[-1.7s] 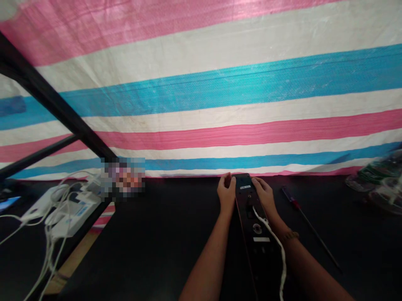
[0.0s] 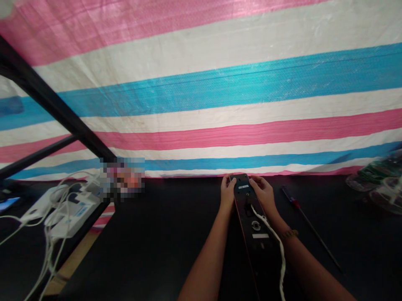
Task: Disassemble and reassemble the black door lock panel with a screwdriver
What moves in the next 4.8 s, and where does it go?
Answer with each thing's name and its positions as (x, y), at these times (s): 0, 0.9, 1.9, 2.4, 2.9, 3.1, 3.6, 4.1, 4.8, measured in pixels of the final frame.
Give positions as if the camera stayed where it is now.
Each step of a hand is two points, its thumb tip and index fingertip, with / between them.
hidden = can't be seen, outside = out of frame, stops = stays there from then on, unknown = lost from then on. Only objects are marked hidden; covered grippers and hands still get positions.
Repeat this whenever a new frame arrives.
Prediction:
black door lock panel: (258, 233) (257, 232) (259, 237) (262, 243) (263, 245) (264, 247) (265, 250) (264, 249) (263, 243)
left hand: (236, 178)/(234, 176) (231, 178)/(235, 179) (230, 178)/(231, 178) (235, 177)/(237, 177) (235, 177)/(241, 175) (234, 176)/(247, 176) (235, 177)/(250, 177) (233, 176)/(246, 177) (234, 175)/(244, 177)

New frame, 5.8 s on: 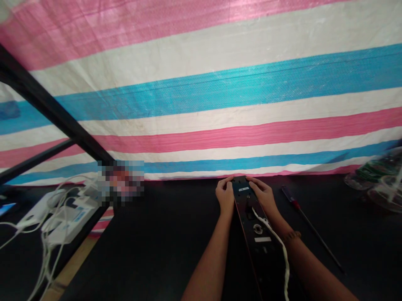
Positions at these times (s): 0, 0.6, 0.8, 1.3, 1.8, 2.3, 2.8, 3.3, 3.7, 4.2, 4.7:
black door lock panel: (261, 237) (260, 233) (260, 233) (262, 240) (265, 246) (266, 249) (266, 250) (266, 249) (263, 241) (261, 237) (260, 234)
left hand: (231, 181)/(233, 179) (231, 183)/(235, 179) (230, 183)/(235, 180) (232, 181)/(234, 178) (234, 179)/(234, 173) (232, 178)/(241, 182) (231, 179)/(243, 182) (232, 178)/(241, 181) (234, 177)/(236, 180) stops
right hand: (249, 182)/(247, 179) (250, 183)/(248, 182) (250, 183)/(247, 182) (251, 181)/(248, 181) (252, 179)/(248, 183) (254, 180)/(252, 188) (254, 180)/(254, 189) (252, 181)/(249, 187) (250, 180)/(247, 186) (251, 182)/(249, 178) (250, 183)/(249, 180)

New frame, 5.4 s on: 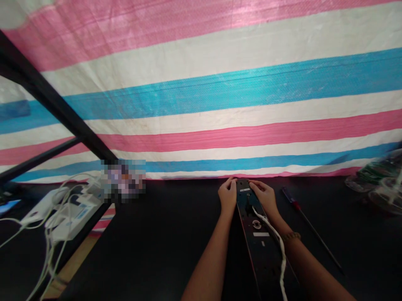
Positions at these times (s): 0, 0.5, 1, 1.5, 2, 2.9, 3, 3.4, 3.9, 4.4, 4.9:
black door lock panel: (259, 232) (261, 241) (262, 244) (263, 244) (264, 246) (263, 243) (263, 241) (262, 238) (259, 235) (261, 237) (264, 240)
screwdriver with purple and red handle: (303, 216) (303, 216) (303, 216) (308, 220) (328, 259) (288, 263) (285, 266) (250, 275) (277, 275) (289, 273) (269, 287)
left hand: (233, 182)/(237, 179) (233, 181)/(233, 175) (235, 178)/(231, 173) (249, 222)/(237, 208) (252, 250)/(242, 230) (254, 250)/(243, 231) (254, 251)/(243, 231) (257, 261)/(249, 241) (256, 257)/(244, 233) (251, 251)/(243, 231) (259, 264)/(245, 234)
right hand: (249, 183)/(247, 182) (259, 178)/(252, 176) (297, 236)/(304, 230) (309, 228)/(318, 234) (310, 279)/(303, 288) (279, 293)/(272, 293) (278, 297)/(271, 295) outside outside outside outside

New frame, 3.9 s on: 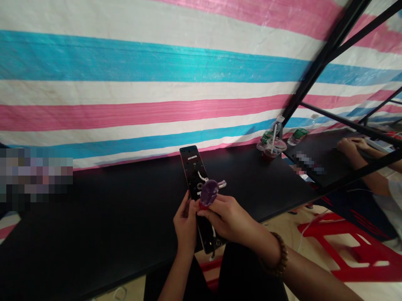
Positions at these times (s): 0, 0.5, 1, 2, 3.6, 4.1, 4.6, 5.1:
black door lock panel: (199, 189) (200, 190) (202, 191) (204, 200) stops
screwdriver with purple and red handle: (204, 202) (210, 197) (198, 210) (197, 241) (199, 240) (200, 234) (203, 236) (204, 237)
left hand: (196, 202)/(189, 192) (191, 199)/(188, 191) (197, 205)/(189, 193) (198, 228)/(199, 214) (197, 228)/(199, 219) stops
right hand: (200, 212)/(198, 217) (205, 205)/(200, 211) (197, 217)/(197, 226) (200, 233)/(188, 237) (199, 231)/(189, 235) (199, 229)/(185, 234) (202, 234)/(183, 235) (201, 235)/(185, 235)

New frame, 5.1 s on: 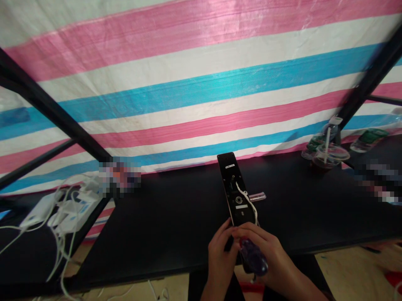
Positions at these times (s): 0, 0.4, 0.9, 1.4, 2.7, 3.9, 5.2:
screwdriver with purple and red handle: (246, 247) (247, 243) (236, 245) (237, 241) (257, 222) (246, 138) (234, 131)
left hand: (237, 236)/(239, 228) (237, 236)/(239, 229) (237, 237)/(239, 229) (237, 237)/(239, 227) (238, 238)/(240, 231) (236, 231)/(228, 213) (238, 234)/(231, 215)
right hand: (243, 245)/(228, 240) (242, 241)/(230, 240) (240, 239)/(230, 240) (238, 235)/(229, 239) (249, 227)/(242, 231) (239, 141)/(235, 146) (230, 138)/(229, 139)

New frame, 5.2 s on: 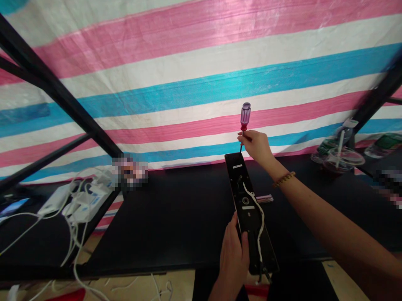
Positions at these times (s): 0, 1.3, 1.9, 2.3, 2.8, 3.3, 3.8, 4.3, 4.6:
screwdriver with purple and red handle: (243, 131) (244, 129) (244, 129) (244, 130) (251, 130) (268, 132) (270, 190) (294, 196) (309, 199)
left hand: (244, 234)/(237, 215) (244, 232)/(236, 214) (244, 231)/(237, 213) (244, 232)/(236, 213) (244, 231)/(236, 213) (244, 231)/(236, 213) (242, 225)/(242, 215) (216, 215)/(219, 214) (215, 211)/(213, 204)
right hand: (239, 137)/(237, 139) (237, 133)/(241, 136) (238, 132)/(241, 136) (239, 134)/(239, 137) (244, 133)/(243, 136) (257, 136)/(255, 140) (263, 190)/(260, 192) (287, 196)/(282, 198) (297, 200)/(293, 203)

